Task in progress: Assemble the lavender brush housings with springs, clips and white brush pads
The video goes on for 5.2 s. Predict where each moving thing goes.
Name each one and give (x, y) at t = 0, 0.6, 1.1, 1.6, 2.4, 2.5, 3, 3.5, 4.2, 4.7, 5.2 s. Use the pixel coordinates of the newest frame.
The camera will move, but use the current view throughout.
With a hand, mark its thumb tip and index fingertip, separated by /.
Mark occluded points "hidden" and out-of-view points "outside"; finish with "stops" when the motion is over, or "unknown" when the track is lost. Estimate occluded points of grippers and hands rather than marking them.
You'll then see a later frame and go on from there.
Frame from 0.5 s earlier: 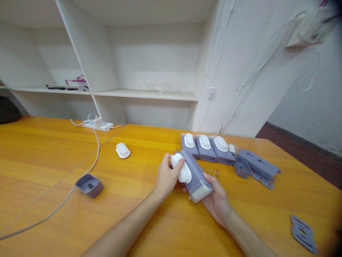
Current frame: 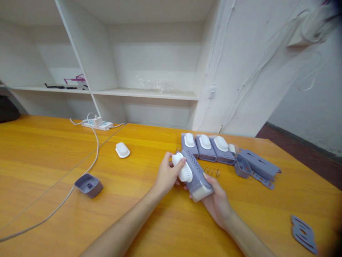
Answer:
lavender brush housing with roller: (196, 176) (195, 176) (194, 174) (193, 176) (198, 177) (200, 175) (198, 175) (195, 175) (192, 186) (190, 183) (188, 181)
white brush pad: (183, 168) (182, 167) (184, 168) (182, 172) (187, 171) (190, 169) (190, 170) (188, 169) (188, 177) (189, 172) (185, 169)
metal coil spring: hidden hidden hidden hidden hidden hidden hidden hidden (175, 155) (162, 147) (180, 147)
left hand: (184, 159)/(178, 161) (185, 159)/(180, 162) (186, 161)/(182, 159) (189, 168)/(181, 161) (190, 175)/(180, 163) (192, 181)/(181, 159) (201, 207)/(183, 152) (199, 199)/(183, 152) (171, 166)/(167, 164) (162, 154)/(161, 154) (177, 166)/(176, 162)
right hand: (204, 172)/(191, 171) (202, 172)/(190, 171) (202, 172)/(191, 168) (199, 175)/(189, 168) (206, 170)/(193, 169) (210, 168)/(196, 166) (205, 171)/(194, 167) unknown

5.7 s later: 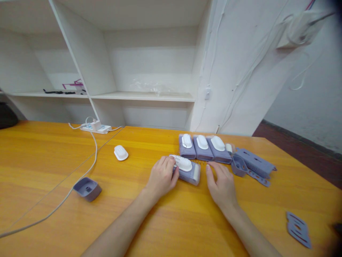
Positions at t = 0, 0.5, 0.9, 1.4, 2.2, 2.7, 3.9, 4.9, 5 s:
lavender brush housing with roller: (186, 172) (185, 172) (185, 169) (181, 168) (163, 153) stops
white brush pad: (182, 163) (181, 163) (181, 162) (177, 160) (161, 146) stops
metal coil spring: (177, 147) (176, 146) (175, 146) (172, 146) (180, 168) (205, 174) (210, 180) (213, 179) (213, 178)
lavender slotted plate: (259, 178) (258, 182) (226, 181) (199, 182) (191, 177) (194, 178) (186, 173) stops
left hand: (176, 168)/(177, 163) (178, 170)/(174, 165) (185, 176)/(174, 164) (183, 171)/(171, 162) (182, 171)/(179, 170) (196, 193)/(194, 177) (184, 174)/(185, 163) (191, 175)/(186, 163) (190, 175)/(186, 163)
right hand: (209, 169)/(207, 164) (230, 169)/(247, 166) (205, 179)/(218, 169) (199, 182)/(197, 172) (194, 182)/(191, 164) (204, 172)/(203, 167) (195, 175)/(192, 171) (192, 177)/(193, 171) (192, 176)/(193, 171)

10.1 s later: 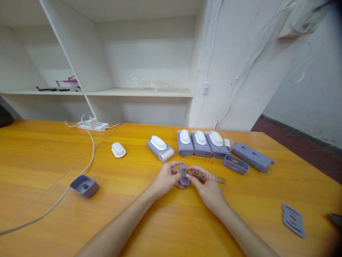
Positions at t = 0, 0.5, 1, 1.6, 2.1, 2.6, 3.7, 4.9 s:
metal coil spring: (206, 176) (198, 167) (206, 178) (208, 179) (206, 178) (208, 183) (202, 179) (205, 176)
lavender slotted plate: (184, 175) (183, 178) (184, 177) (184, 177) (183, 176) (184, 177) (183, 184) (184, 180)
left hand: (187, 172)/(184, 164) (187, 175)/(185, 166) (186, 174)/(184, 164) (188, 175)/(185, 164) (187, 175)/(185, 164) (187, 175)/(185, 164) (186, 182)/(187, 172) (187, 179)/(186, 168)
right hand: (189, 175)/(188, 169) (187, 180)/(186, 173) (188, 178)/(188, 172) (188, 179)/(188, 173) (188, 178)/(186, 171) (188, 179)/(187, 173) stops

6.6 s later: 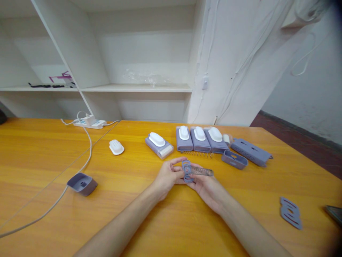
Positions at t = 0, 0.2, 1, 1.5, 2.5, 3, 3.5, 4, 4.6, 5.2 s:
metal coil spring: (200, 171) (198, 176) (206, 169) (204, 162) (206, 162) (207, 164) (207, 162) (206, 162) (206, 163) (204, 167)
lavender slotted plate: (188, 171) (188, 173) (184, 167) (183, 166) (184, 165) (185, 166) (185, 167) (185, 168) (184, 168) (181, 168)
left hand: (192, 173)/(187, 160) (193, 174)/(188, 160) (188, 172)/(182, 155) (191, 180)/(185, 156) (190, 179)/(184, 156) (190, 171)/(185, 155) (188, 166)/(183, 157) (187, 166)/(182, 157) stops
right hand: (190, 172)/(188, 165) (191, 171)/(189, 165) (187, 169)/(188, 162) (192, 165)/(195, 155) (193, 166)/(195, 156) (192, 167)/(194, 157) (192, 167)/(193, 160) (191, 167)/(194, 160) (190, 168)/(194, 161) (189, 170)/(189, 163)

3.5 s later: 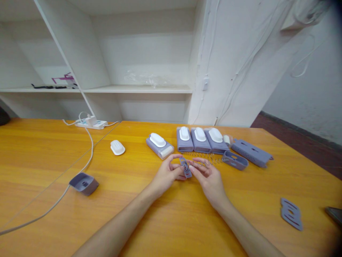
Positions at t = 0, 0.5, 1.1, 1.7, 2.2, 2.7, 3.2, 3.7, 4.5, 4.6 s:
metal coil spring: (207, 162) (207, 163) (207, 163) (204, 167) (203, 167) (204, 169) (203, 170) (197, 161) stops
lavender slotted plate: (185, 168) (185, 169) (185, 168) (182, 168) (182, 169) (183, 170) (184, 171) (181, 172) (182, 177) (182, 177)
left hand: (188, 166)/(184, 158) (187, 166)/(183, 158) (188, 166)/(183, 158) (188, 167)/(181, 157) (188, 169)/(182, 158) (188, 167)/(184, 160) (189, 170)/(186, 160) (186, 168)/(181, 160) (187, 175)/(185, 164) (186, 176)/(185, 164)
right hand: (192, 167)/(194, 160) (191, 167)/(194, 161) (191, 168)/(194, 162) (189, 171)/(190, 163) (188, 170)/(188, 164) (188, 170)/(190, 165) (188, 171)/(189, 166) (185, 174)/(186, 165) (186, 176)/(186, 169) (186, 176)/(185, 170)

